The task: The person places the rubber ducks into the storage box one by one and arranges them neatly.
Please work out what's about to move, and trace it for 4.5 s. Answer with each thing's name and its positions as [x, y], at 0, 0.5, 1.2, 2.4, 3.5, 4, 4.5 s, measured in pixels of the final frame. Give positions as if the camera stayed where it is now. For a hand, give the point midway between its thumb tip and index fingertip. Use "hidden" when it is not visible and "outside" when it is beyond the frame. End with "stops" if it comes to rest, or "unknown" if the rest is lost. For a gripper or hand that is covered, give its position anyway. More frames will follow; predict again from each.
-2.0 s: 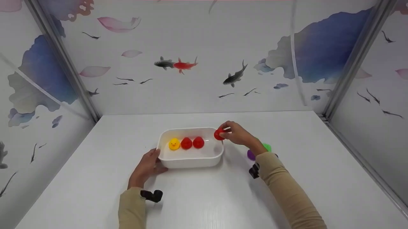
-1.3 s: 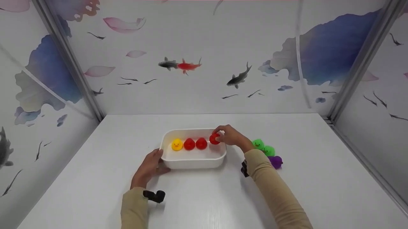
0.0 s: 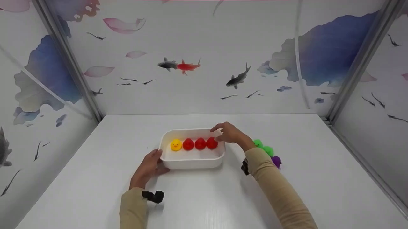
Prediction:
green rubber duck: [258, 144] [258, 144] [258, 144] [257, 145] [257, 143] [254, 133] [234, 129]
right hand: [217, 136] [232, 134] [262, 132] [259, 142] [260, 140] [255, 132] [237, 128]

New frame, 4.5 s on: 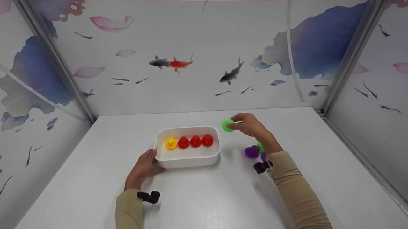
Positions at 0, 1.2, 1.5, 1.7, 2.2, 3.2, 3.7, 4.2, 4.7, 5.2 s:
green rubber duck: [228, 126] [194, 133] [187, 137] [184, 138] [174, 144] [170, 153] stops
right hand: [231, 124] [195, 133] [189, 136] [186, 137] [177, 141] [173, 149] [173, 152] [181, 148] [202, 142] [237, 140]

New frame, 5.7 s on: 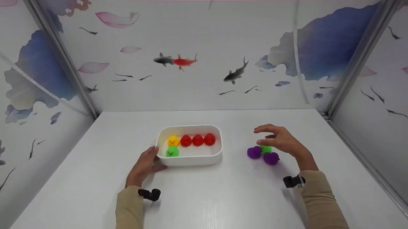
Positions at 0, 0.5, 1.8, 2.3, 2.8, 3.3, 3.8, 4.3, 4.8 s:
purple rubber duck: [254, 152] [254, 152] [253, 145] [254, 141] [247, 140] [239, 139] [224, 135] [208, 133] [197, 137]
right hand: [258, 138] [260, 147] [257, 144] [256, 141] [247, 140] [239, 138] [224, 135] [209, 133] [197, 136]

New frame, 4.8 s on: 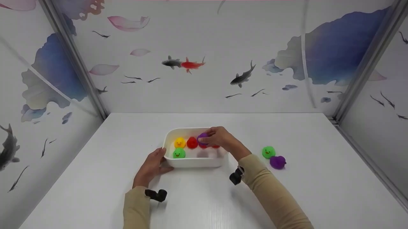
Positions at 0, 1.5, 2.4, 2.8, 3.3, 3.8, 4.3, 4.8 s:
purple rubber duck: [203, 139] [191, 152] stops
right hand: [204, 138] [191, 151] [194, 151] [200, 149] [230, 141] [256, 134] [270, 138] [270, 145]

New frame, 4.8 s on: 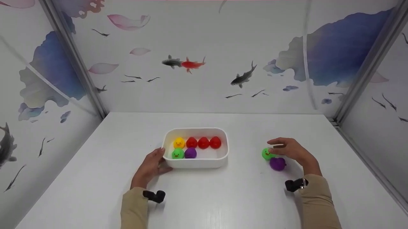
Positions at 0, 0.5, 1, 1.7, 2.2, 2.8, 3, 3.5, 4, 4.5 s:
green rubber duck: [268, 154] [269, 154] [268, 153] [259, 144] [249, 141] [234, 138] [227, 138] [210, 141] [204, 148] [203, 153]
right hand: [270, 147] [268, 150] [268, 151] [260, 143] [251, 141] [236, 137] [229, 137] [213, 141] [207, 147] [205, 153]

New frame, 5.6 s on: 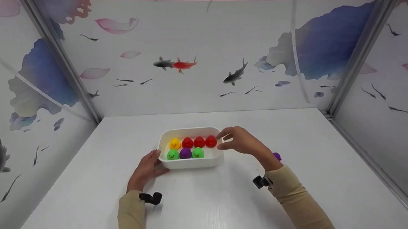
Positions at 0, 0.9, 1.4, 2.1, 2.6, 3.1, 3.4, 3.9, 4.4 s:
purple rubber duck: [277, 156] [277, 156] [277, 156] [272, 159] [272, 158] [265, 149] [257, 150] [249, 147] [236, 144]
right hand: [220, 144] [276, 135] [282, 146] [278, 155] [276, 156] [269, 147] [261, 147] [252, 146] [241, 142]

